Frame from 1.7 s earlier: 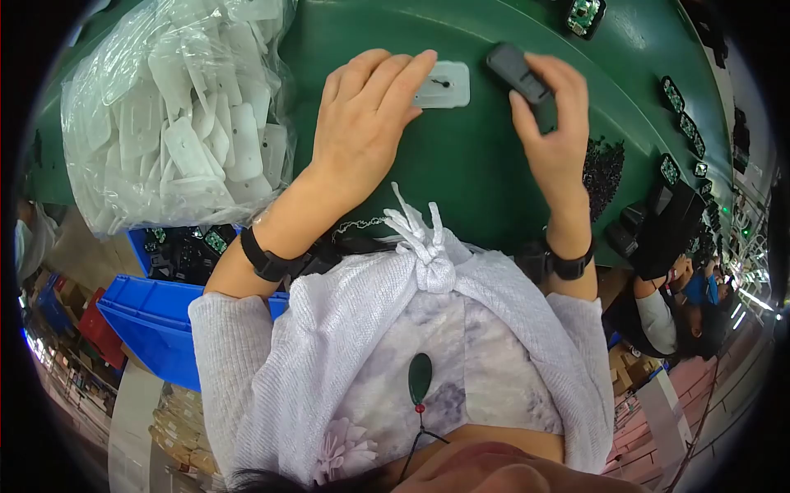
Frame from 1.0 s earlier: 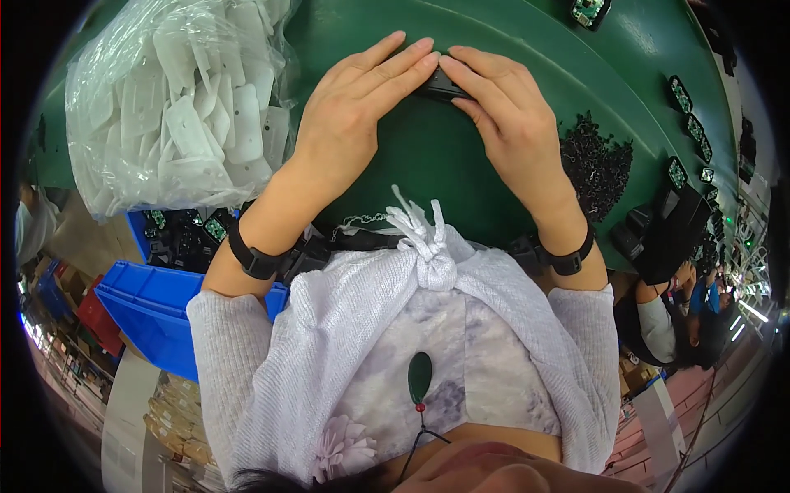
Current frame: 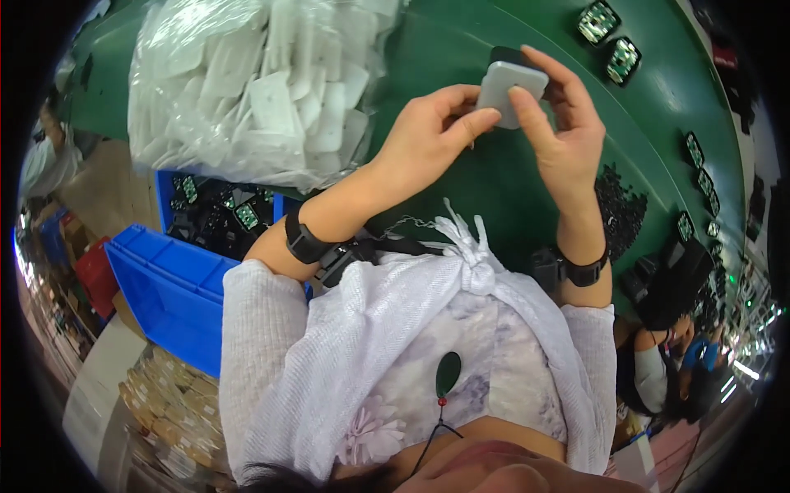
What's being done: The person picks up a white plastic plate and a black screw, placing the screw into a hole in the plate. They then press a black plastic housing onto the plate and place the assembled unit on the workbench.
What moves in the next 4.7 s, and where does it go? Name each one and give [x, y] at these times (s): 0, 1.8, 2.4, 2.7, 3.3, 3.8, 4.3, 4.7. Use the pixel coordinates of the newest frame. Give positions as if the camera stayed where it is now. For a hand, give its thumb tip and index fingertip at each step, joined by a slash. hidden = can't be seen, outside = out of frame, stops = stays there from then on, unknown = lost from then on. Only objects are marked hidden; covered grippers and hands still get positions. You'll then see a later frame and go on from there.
white plastic plate: hidden [523, 158] [517, 134] [526, 125] [520, 134] [511, 115] [475, 104] [502, 104]
small black screw: hidden [540, 150] [517, 128] [515, 128] [519, 140] [503, 107] [473, 99] [508, 103]
black plastic housing: hidden hidden hidden hidden hidden hidden [571, 40] [603, 85]
left hand: [495, 116]/[490, 98] [510, 147]/[532, 137] [505, 131]/[515, 121] [502, 130]/[509, 119] [507, 134]/[504, 133] [481, 94]/[489, 92] [486, 119]/[471, 69] [473, 121]/[499, 84]
right hand: [510, 93]/[526, 49] [548, 155]/[547, 147] [529, 136]/[539, 133] [529, 137]/[538, 140] [531, 141]/[555, 136] [525, 111]/[538, 97] outside [608, 92]/[623, 73]

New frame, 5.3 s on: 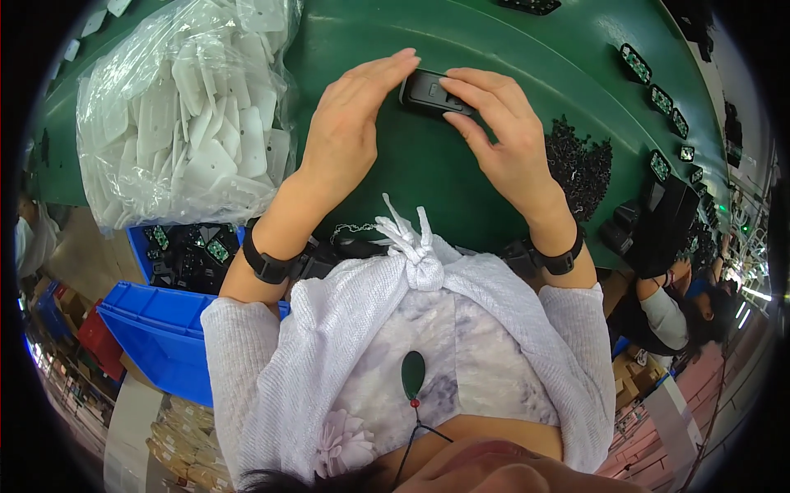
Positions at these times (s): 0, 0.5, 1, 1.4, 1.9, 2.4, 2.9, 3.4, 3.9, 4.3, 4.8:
white plastic plate: hidden hidden [444, 77] outside hidden hidden hidden hidden hidden hidden hidden
black plastic housing: [438, 94] [441, 94] [432, 54] outside hidden hidden hidden hidden hidden hidden hidden
white plastic plate: hidden hidden hidden hidden hidden [293, 95] [415, 111] [437, 109] [453, 112] [460, 102] [457, 139]
small black screw: hidden hidden hidden hidden hidden hidden hidden [483, 124] [461, 107] [488, 85] [451, 84]
left hand: [375, 98]/[413, 60] [393, 112]/[428, 74] [428, 99]/[413, 83] [220, 128]/[199, 111] [208, 122]/[197, 115] [248, 114]/[248, 96] [394, 108]/[412, 91] [418, 105]/[438, 85] [447, 111]/[455, 100] [442, 111]/[445, 65] [454, 122]/[445, 125]
right hand: [457, 114]/[452, 80] [452, 110]/[448, 78] [443, 82]/[449, 32] outside outside [580, 105]/[584, 93] [551, 127]/[556, 120] [497, 122]/[502, 106] [468, 113]/[472, 91] [496, 97]/[503, 86] [467, 94]/[475, 85]

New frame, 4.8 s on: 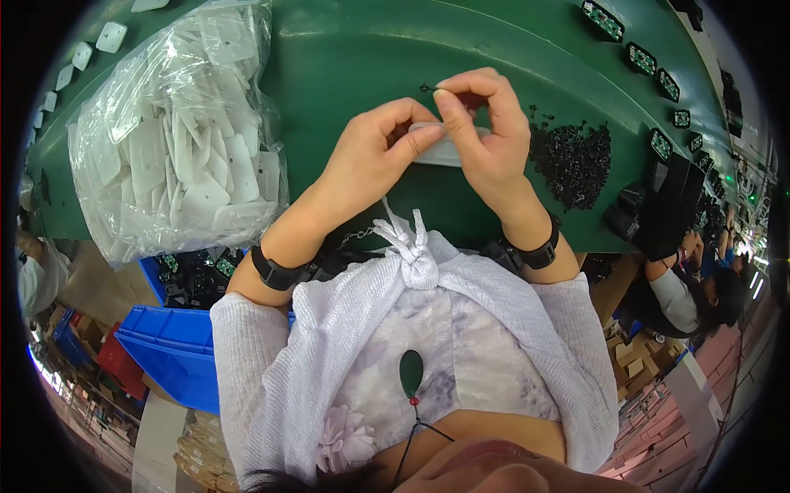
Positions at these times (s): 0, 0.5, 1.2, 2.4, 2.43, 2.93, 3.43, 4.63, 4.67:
white plastic plate: [441, 144] [436, 130] [426, 87] [431, 106] [430, 106] [428, 112] [413, 92] [425, 108] [426, 108]
small black screw: [427, 89] [440, 68] [417, 97] hidden hidden hidden [404, 87] [434, 108] [433, 108]
left hand: [436, 126]/[428, 130] [440, 139]/[439, 135] [407, 101]/[414, 94] [419, 109]/[419, 112] [418, 109]/[419, 111] [419, 109]/[421, 113] [374, 77]/[379, 68] [396, 125]/[419, 75] [396, 125]/[417, 74]
right hand: [445, 97]/[452, 86] [447, 80]/[452, 76] [428, 105]/[443, 107] [433, 115]/[446, 92] [432, 115]/[444, 94] [429, 121]/[435, 101] [426, 71]/[437, 43] [503, 105]/[496, 64] [498, 107]/[491, 67]

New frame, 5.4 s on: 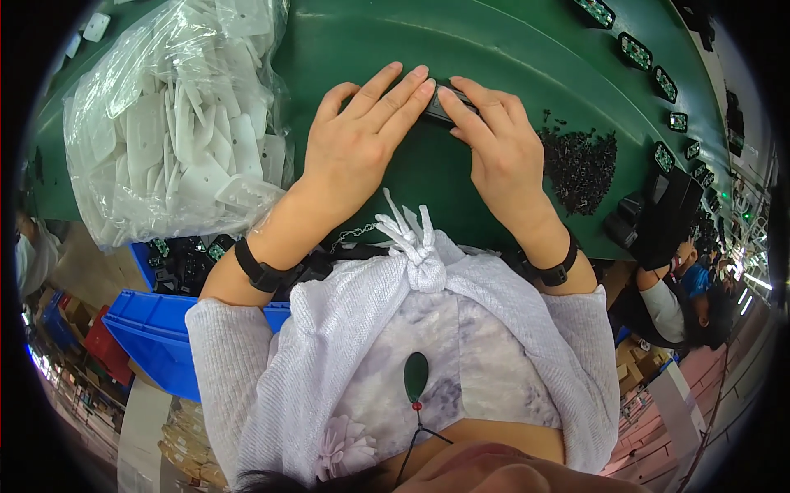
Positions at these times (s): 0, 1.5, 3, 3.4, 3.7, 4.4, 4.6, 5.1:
black plastic housing: [444, 105] outside hidden hidden hidden outside stops
white plastic plate: hidden hidden [465, 118] [468, 99] [467, 97] [458, 113] [441, 94] [427, 93]
small black screw: hidden hidden [467, 114] [459, 106] [455, 106] [447, 115] [431, 87] [425, 86]
left hand: [390, 119]/[428, 86] [168, 130]/[143, 125] [455, 115]/[466, 109] [449, 113]/[457, 99] [454, 112]/[451, 112] [437, 115]/[444, 111] [407, 72]/[417, 69] [441, 116]/[422, 49]
right hand: [465, 127]/[446, 91] outside [473, 120]/[480, 102] [474, 122]/[482, 116] [465, 112]/[474, 113] [460, 122]/[481, 105] [466, 90]/[490, 60] outside

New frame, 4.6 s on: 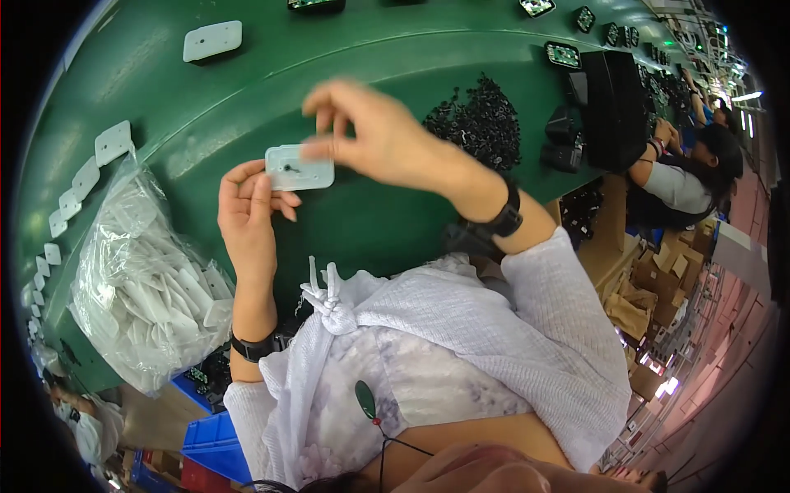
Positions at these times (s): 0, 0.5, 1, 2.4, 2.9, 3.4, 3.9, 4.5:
white plastic plate: [300, 168] [290, 174] [300, 151] [301, 148] [302, 70] [276, 127] [264, 185] [262, 186]
small black screw: [289, 168] [285, 170] [306, 147] hidden hidden hidden hidden hidden
black plastic housing: [316, 5] [313, 14] [345, 82] [272, 145] [271, 61] [246, 126] [233, 175] [232, 181]
left hand: [262, 172]/[271, 161] [316, 181]/[261, 147] [282, 181]/[291, 129] [286, 170]/[286, 156] [172, 269]/[150, 263] [163, 282]/[129, 274] [265, 198]/[246, 169] [261, 196]/[247, 171]
right hand: [306, 157]/[314, 114] [318, 27]/outside [361, 98]/[349, 59] [298, 157]/[278, 114] [299, 65]/[287, 28] [273, 120]/[258, 93] [270, 161]/[252, 138] [256, 180]/[236, 152]

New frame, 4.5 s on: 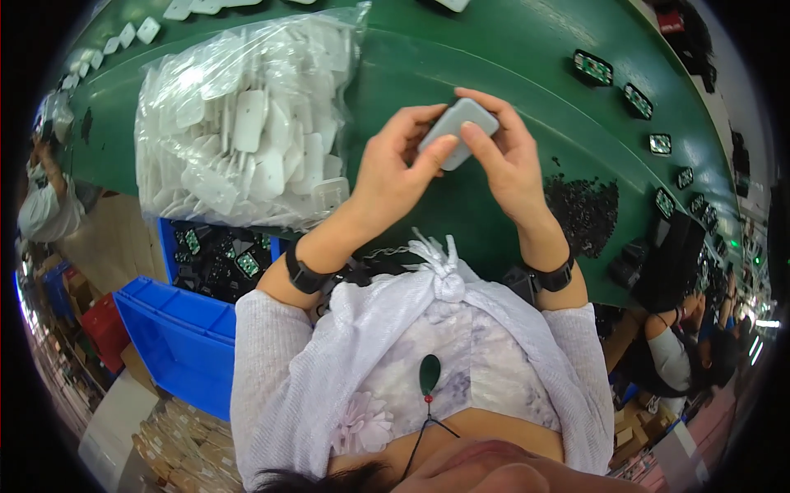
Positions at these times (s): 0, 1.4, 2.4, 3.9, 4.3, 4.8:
white plastic plate: hidden [212, 113] [416, 156] [474, 158] [471, 143] [489, 140]
white plastic plate: hidden hidden [416, 108] [458, 100] stops
small black screw: hidden hidden [499, 147] [483, 149] [465, 154] [480, 148]
left hand: [452, 138]/[444, 112] [185, 121]/[180, 118] [407, 175]/[429, 127] [471, 175]/[473, 139] [463, 158]/[467, 137] [477, 154]/[479, 147]
right hand: [470, 125]/[460, 93] [556, 153]/[563, 138] [508, 148]/[503, 141] [489, 156]/[497, 153] [475, 162]/[484, 156] [481, 155]/[495, 154]

